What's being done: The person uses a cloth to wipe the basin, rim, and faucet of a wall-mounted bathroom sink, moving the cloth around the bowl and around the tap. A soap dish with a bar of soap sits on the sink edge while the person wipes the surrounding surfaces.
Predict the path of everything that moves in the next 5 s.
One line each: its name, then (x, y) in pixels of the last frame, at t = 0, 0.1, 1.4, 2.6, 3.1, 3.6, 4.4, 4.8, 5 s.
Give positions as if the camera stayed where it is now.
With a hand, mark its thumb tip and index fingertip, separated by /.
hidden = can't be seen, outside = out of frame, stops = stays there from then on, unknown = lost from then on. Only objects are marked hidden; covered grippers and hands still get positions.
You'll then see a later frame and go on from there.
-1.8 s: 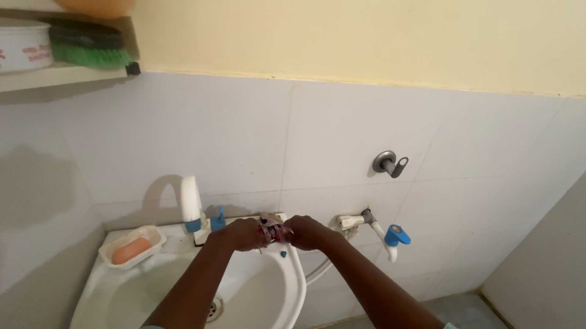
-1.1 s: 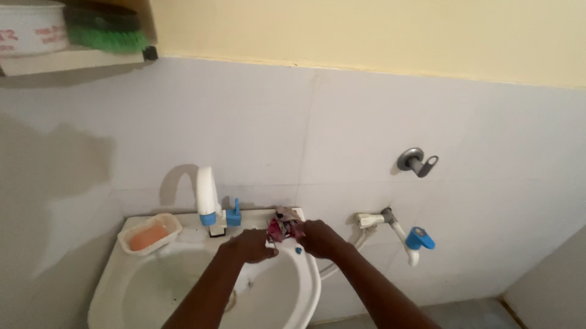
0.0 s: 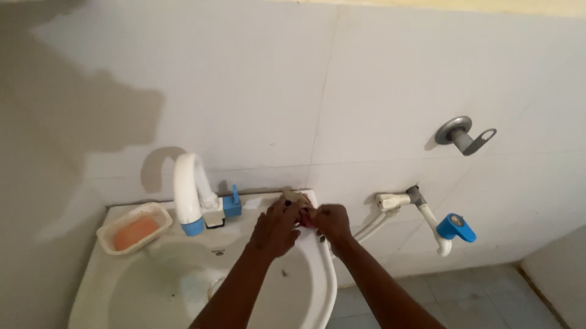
maroon and grey cloth: (299, 208) (298, 208) (282, 195) (257, 213) stops
silver foil wrappers: hidden hidden (288, 226) (293, 231) (307, 243) (314, 271) outside outside outside
left hand: (297, 237)/(299, 202) (297, 236)/(299, 203) (279, 213)/(262, 176) (287, 257)/(285, 231) (296, 248)/(296, 230) (301, 267)/(298, 256) outside outside outside
right hand: (311, 215)/(312, 223) (309, 213)/(308, 220) (292, 192)/(288, 190) (296, 234)/(303, 230) (310, 230)/(314, 232) (317, 263)/(316, 259) outside outside outside

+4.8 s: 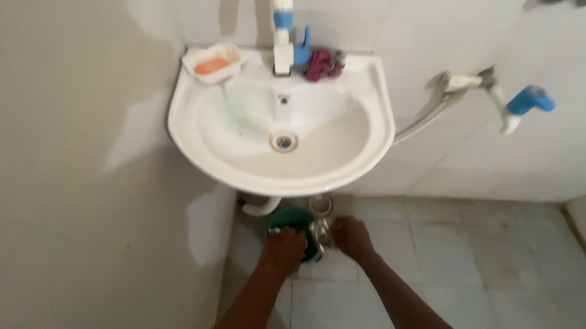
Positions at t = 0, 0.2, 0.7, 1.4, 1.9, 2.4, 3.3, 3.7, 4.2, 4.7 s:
maroon and grey cloth: (323, 64) (323, 64) (323, 64) (323, 64) (323, 64) (323, 64) (320, 79) (350, 72) (363, 79) (370, 63)
silver foil wrappers: (320, 236) (309, 236) (295, 253) stops
left hand: (301, 252)/(296, 246) (295, 254)/(290, 241) (297, 245)/(295, 233) (306, 189)/(304, 172) (280, 171)/(270, 159) (274, 161)/(264, 148) (288, 120)/(288, 101) (303, 124)/(300, 107) (304, 120)/(299, 109) (300, 126)/(300, 116)
right hand: (333, 229)/(334, 233) (325, 232)/(322, 224) (356, 225)/(352, 221) (403, 175)/(394, 176) (365, 141)/(358, 141) (354, 129)/(352, 130) (323, 93)/(321, 63) (365, 58)/(367, 50) (349, 91)/(350, 74) (340, 93)/(336, 91)

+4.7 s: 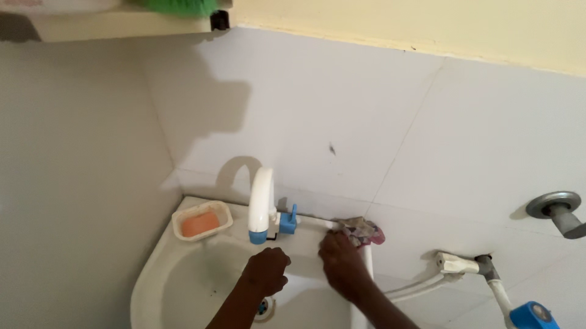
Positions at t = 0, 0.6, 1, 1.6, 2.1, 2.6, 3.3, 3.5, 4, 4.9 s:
left hand: (283, 280)/(285, 265) outside/(240, 328) outside/(235, 319) (245, 318)/(238, 302) (285, 318)/(280, 297) outside/(313, 319) outside outside outside outside/(271, 320)
right hand: (326, 258)/(322, 254) (271, 308)/(268, 305) (271, 304)/(274, 297) (273, 304)/(278, 300) (303, 301)/(312, 305) outside outside outside outside (358, 322)/(359, 308)

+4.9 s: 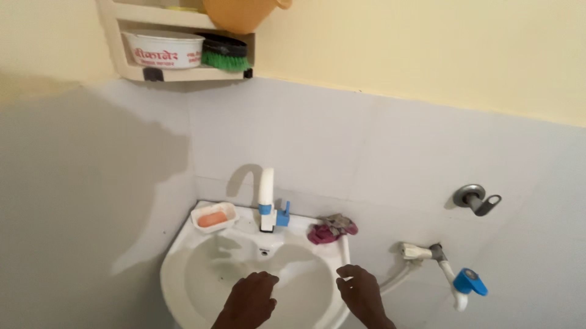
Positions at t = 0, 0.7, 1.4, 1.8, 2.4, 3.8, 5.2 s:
maroon and grey cloth: (331, 228) (331, 228) (335, 235) (340, 283) (334, 248) (337, 317) (346, 284)
left hand: (271, 303)/(274, 283) (256, 272)/(255, 243) (291, 265)/(296, 239) (293, 273)/(302, 243) (293, 280)/(301, 240) outside/(310, 303) (287, 315)/(295, 288)
right hand: (340, 280)/(341, 271) (319, 251)/(327, 236) (329, 259)/(332, 250) (334, 301)/(333, 289) (327, 264)/(330, 239) outside/(316, 323) (337, 311)/(340, 294)

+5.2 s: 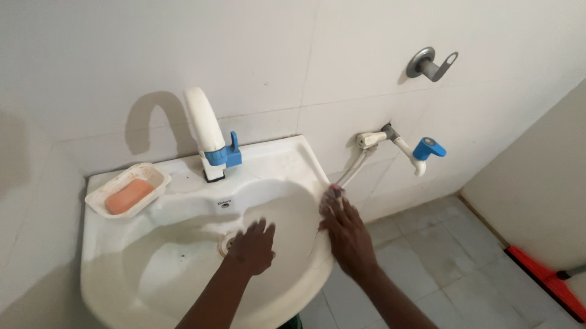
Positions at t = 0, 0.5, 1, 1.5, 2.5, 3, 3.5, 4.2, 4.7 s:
maroon and grey cloth: (331, 198) (316, 170) (271, 153) (276, 161) (252, 160) (284, 163) (239, 183) (198, 200) (285, 170)
left hand: (273, 254)/(270, 224) (258, 206)/(251, 174) (255, 209)/(250, 167) (268, 208)/(254, 162) (241, 186)/(253, 161) (284, 183)/(288, 158) (239, 205)/(236, 172) (176, 190)/(155, 174) (203, 205)/(207, 187)
right hand: (328, 226)/(325, 210) (315, 195)/(307, 178) (285, 182)/(264, 162) (276, 187)/(267, 157) (291, 184)/(287, 168) (290, 180)/(292, 156) (284, 188)/(289, 164) (206, 186)/(200, 172) (278, 172)/(283, 155)

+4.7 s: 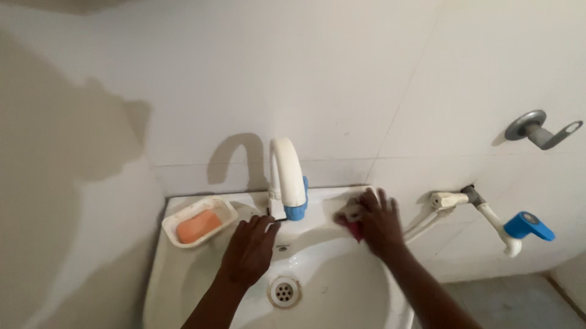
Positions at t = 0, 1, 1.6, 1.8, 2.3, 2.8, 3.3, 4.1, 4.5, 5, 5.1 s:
maroon and grey cloth: (353, 219) (357, 214) outside (333, 310) outside (371, 289) outside outside outside (211, 296) (223, 310)
left hand: (267, 243)/(274, 225) (309, 264)/(305, 214) (288, 286)/(293, 247) (275, 315)/(275, 275) outside/(252, 309) outside outside outside/(261, 328) outside (242, 327)/(238, 315) outside/(257, 324)
right hand: (345, 220)/(353, 202) (370, 228)/(365, 208) outside outside/(320, 302) outside (371, 298)/(367, 289) outside outside (356, 306)/(347, 286) (355, 311)/(356, 310) (354, 309)/(355, 305)

